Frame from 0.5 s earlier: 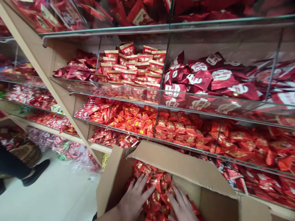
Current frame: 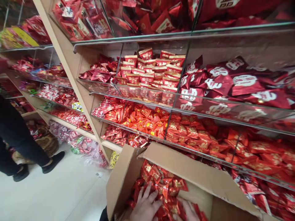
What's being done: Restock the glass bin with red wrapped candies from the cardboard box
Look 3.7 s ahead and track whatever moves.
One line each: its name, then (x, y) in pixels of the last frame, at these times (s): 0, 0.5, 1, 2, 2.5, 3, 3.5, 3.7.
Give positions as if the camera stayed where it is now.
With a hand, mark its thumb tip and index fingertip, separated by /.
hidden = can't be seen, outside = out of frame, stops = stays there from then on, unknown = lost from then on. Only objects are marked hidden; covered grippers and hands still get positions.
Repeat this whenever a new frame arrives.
red candy packet with gold print: hidden (175, 211) (182, 191) (174, 186) (179, 179) (176, 184) (190, 175) (224, 135)
left hand: outside/(163, 201) (183, 220)/(179, 206) (183, 187)/(176, 171) (177, 189)/(168, 168) (181, 177)/(172, 162) (176, 191)/(168, 174) (177, 190)/(174, 173) (180, 200)/(178, 190)

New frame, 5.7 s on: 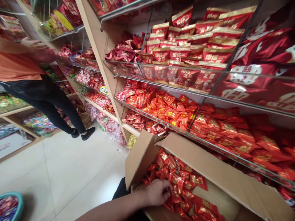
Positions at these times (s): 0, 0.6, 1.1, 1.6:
left hand: (167, 196)/(172, 194) (170, 200)/(172, 201) (197, 186)/(190, 171) (200, 196)/(199, 174)

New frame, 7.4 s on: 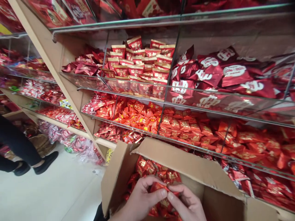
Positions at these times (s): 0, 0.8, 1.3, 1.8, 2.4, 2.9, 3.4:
red candy packet with gold print: (161, 189) (159, 180) (161, 180) (165, 183) (179, 138) hidden hidden
left hand: (167, 192)/(168, 189) (162, 186)/(153, 159) (170, 189)/(160, 158) (167, 188)/(160, 163) (159, 190)/(161, 183) (144, 205)/(153, 196) (135, 188)/(144, 174)
right hand: (169, 194)/(169, 192) (173, 200)/(174, 180) (174, 189)/(172, 183) (173, 188)/(171, 184) (185, 150)/(179, 143) (180, 113)/(178, 112) (166, 194)/(161, 194)

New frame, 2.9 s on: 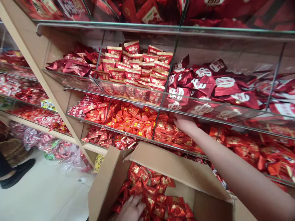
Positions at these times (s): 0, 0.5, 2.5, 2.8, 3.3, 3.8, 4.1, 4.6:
left hand: (138, 217)/(147, 206) (128, 199)/(138, 183) (130, 199)/(138, 186) (131, 198)/(138, 186) (130, 198)/(138, 186) (129, 199)/(138, 187) (128, 199)/(132, 183) (155, 188)/(151, 172)
right hand: (174, 119)/(173, 117) (162, 205)/(157, 206) unknown

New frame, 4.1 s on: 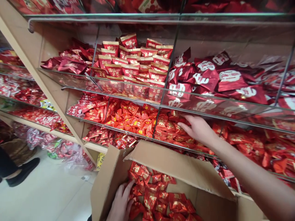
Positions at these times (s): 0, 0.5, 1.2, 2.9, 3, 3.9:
red candy packet with gold print: hidden (155, 194) (167, 184) (167, 199) (169, 198) (163, 178)
left hand: (129, 196)/(133, 181) (156, 188)/(151, 171) (168, 176)/(158, 160) (163, 219)/(159, 188) (165, 214)/(160, 184) (162, 183)/(155, 178)
right hand: (180, 123)/(179, 114) (162, 199)/(158, 200) (177, 180)/(172, 177) unknown

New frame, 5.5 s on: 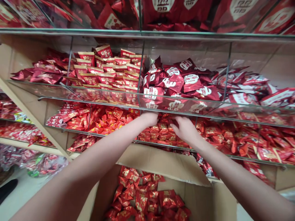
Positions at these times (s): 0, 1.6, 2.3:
red candy packet with gold print: hidden (150, 206) (153, 184)

